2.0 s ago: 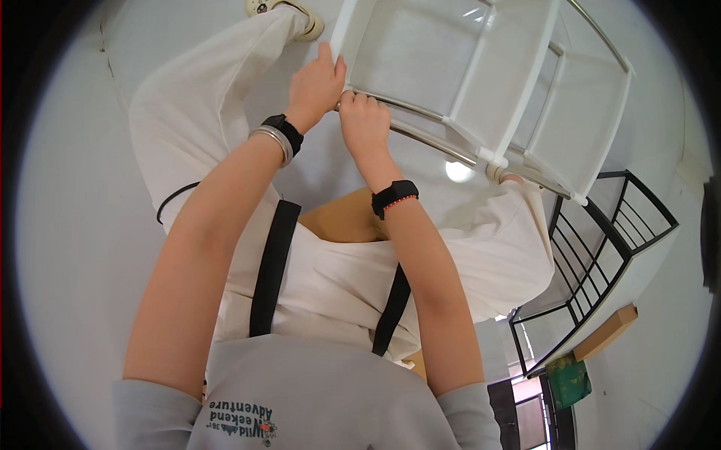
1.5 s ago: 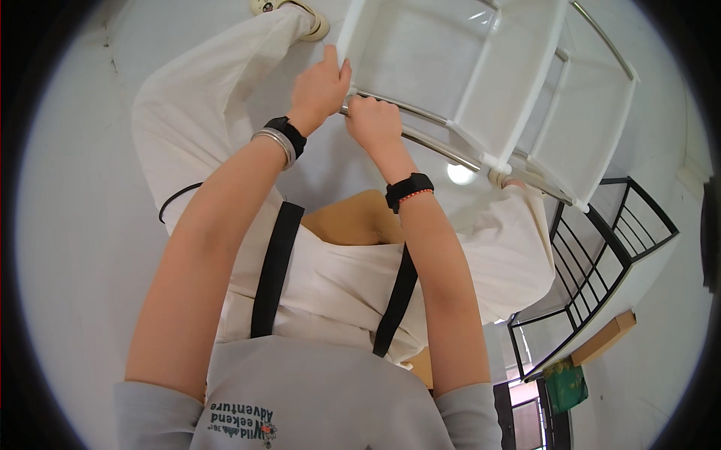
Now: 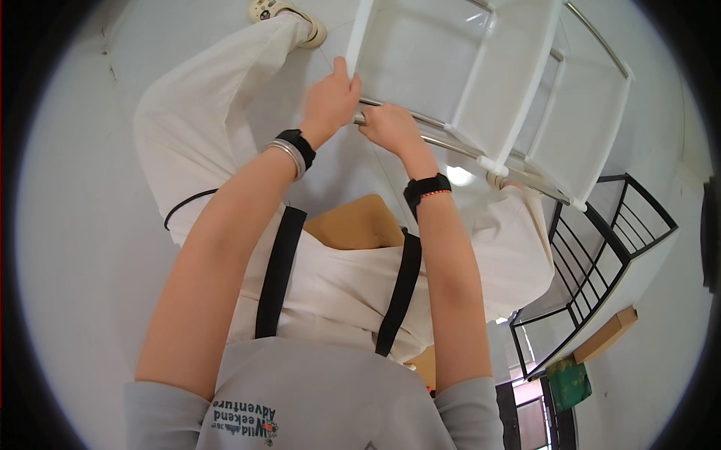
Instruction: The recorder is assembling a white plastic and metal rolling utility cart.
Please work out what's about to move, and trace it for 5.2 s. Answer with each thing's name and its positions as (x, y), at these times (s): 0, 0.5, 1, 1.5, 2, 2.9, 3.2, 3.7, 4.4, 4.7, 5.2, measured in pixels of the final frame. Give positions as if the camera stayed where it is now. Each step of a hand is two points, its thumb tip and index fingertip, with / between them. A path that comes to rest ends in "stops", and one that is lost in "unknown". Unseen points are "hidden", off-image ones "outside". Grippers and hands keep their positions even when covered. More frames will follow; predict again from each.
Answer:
white three-tier cart frame: (501, 81) (499, 80) (498, 81) (498, 78) (496, 80) (497, 79) (496, 78) (499, 80) (498, 78) (493, 83) (498, 103)
chrome metal tube: (421, 137) (412, 140) (411, 140) (416, 136) (414, 140) (417, 140) (417, 139) (418, 138) (423, 141) (409, 122) (573, 308)
left hand: (358, 76)/(342, 73) (348, 73)/(333, 69) (344, 73)/(330, 71) (349, 75)/(335, 73) (347, 74)/(332, 72) (351, 76)/(336, 72) (350, 75)/(335, 73) (351, 75)/(336, 73) (356, 75)/(340, 72) (345, 75)/(330, 72) (348, 66)/(330, 61)
right hand: (366, 127)/(372, 124) (356, 126)/(361, 124) (354, 125)/(359, 123) (360, 125)/(365, 123) (357, 125)/(362, 124) (360, 127)/(367, 124) (360, 127)/(367, 124) (363, 127)/(369, 125) (367, 126)/(377, 124) (384, 98)/(399, 107) (641, 352)/(622, 339)

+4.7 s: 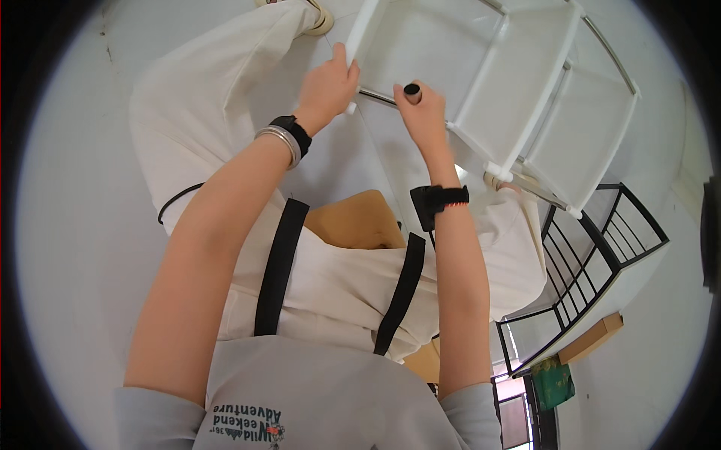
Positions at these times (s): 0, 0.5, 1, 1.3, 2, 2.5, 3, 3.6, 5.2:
white three-tier cart frame: (507, 87) (508, 107) (497, 115) (502, 95) (518, 73) (528, 79) (529, 72) (524, 88) (507, 66)
chrome metal tube: (419, 118) (572, 314) (443, 367) (428, 380) (397, 337) hidden hidden hidden hidden
chrome metal tube: (539, 192) (539, 192) (539, 192) (539, 192) (539, 192) (539, 192) (539, 192) (539, 192) (495, 164)
left hand: (356, 64)/(340, 60) (360, 55)/(341, 49) (363, 45)/(343, 39) (356, 46)/(339, 37) (351, 46)/(335, 39) (362, 51)/(346, 42) (358, 49)/(344, 42) (374, 121)/(351, 96) (456, 130)/(449, 113)
right hand: (395, 92)/(410, 102) (633, 360)/(616, 346) (492, 380)/(479, 373) (443, 356)/(439, 359) (407, 327)/(407, 328) (393, 331)/(393, 329) (536, 323)/(529, 318) (533, 155)/(542, 151) (528, 174)/(524, 175)

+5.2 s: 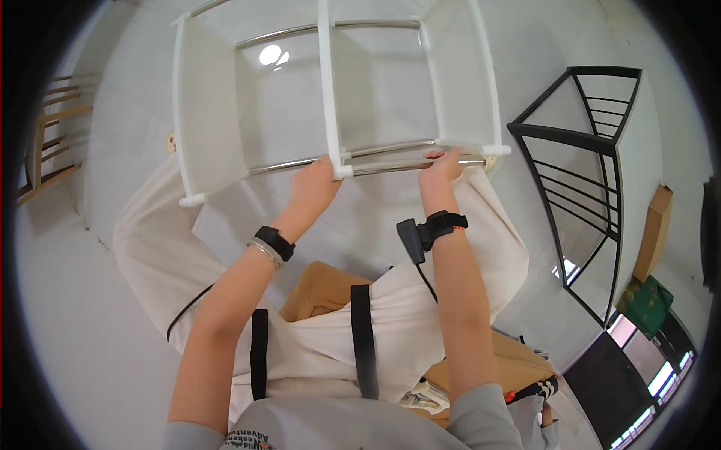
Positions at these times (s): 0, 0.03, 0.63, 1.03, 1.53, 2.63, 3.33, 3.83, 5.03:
white three-tier cart frame: (335, 90) (334, 92) (323, 99) (316, 103) (317, 106) (290, 103) (288, 104) (285, 103) (283, 108)
chrome metal tube: (415, 168) (414, 170) (406, 174) (398, 182) (391, 184) (309, 191) (327, 188) (327, 192) (322, 196)
left hand: (341, 176)/(326, 168) (338, 178)/(323, 170) (331, 188)/(321, 179) (342, 147)/(316, 144) (324, 142)/(312, 145) (269, 125)/(256, 125) (275, 128)/(260, 138) stops
right hand: (450, 150)/(453, 152) (447, 153)/(452, 156) (426, 160)/(430, 163) (419, 165)/(423, 168) (407, 169)/(405, 174) (310, 192)/(322, 183) (281, 193)/(297, 192) (279, 184)/(282, 185) (286, 182)/(287, 181)

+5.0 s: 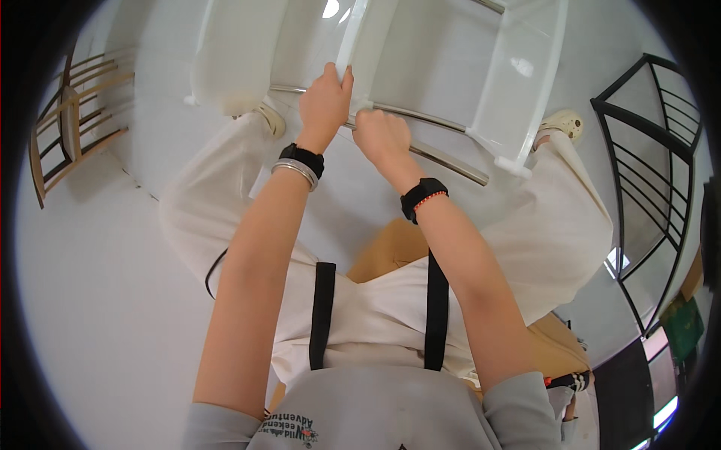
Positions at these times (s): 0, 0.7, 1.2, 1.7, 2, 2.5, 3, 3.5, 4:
white three-tier cart frame: (366, 51) (373, 58) (380, 52) (381, 51) (378, 53) (382, 54) stops
left hand: (352, 71)/(335, 82) (353, 70)/(338, 80) (365, 74)/(352, 81) (370, 71)/(352, 80) (362, 66)/(345, 75) (363, 68)/(348, 76) (362, 70)/(347, 77) (358, 68)/(343, 76) (355, 65)/(342, 71)
right hand: (367, 131)/(368, 130) (364, 125)/(371, 123) (372, 127)/(380, 122) (367, 132)/(376, 131) (366, 127)/(377, 124) (368, 127)/(376, 122) (368, 126)/(378, 122) (366, 128)/(375, 127) (397, 128)/(410, 136)

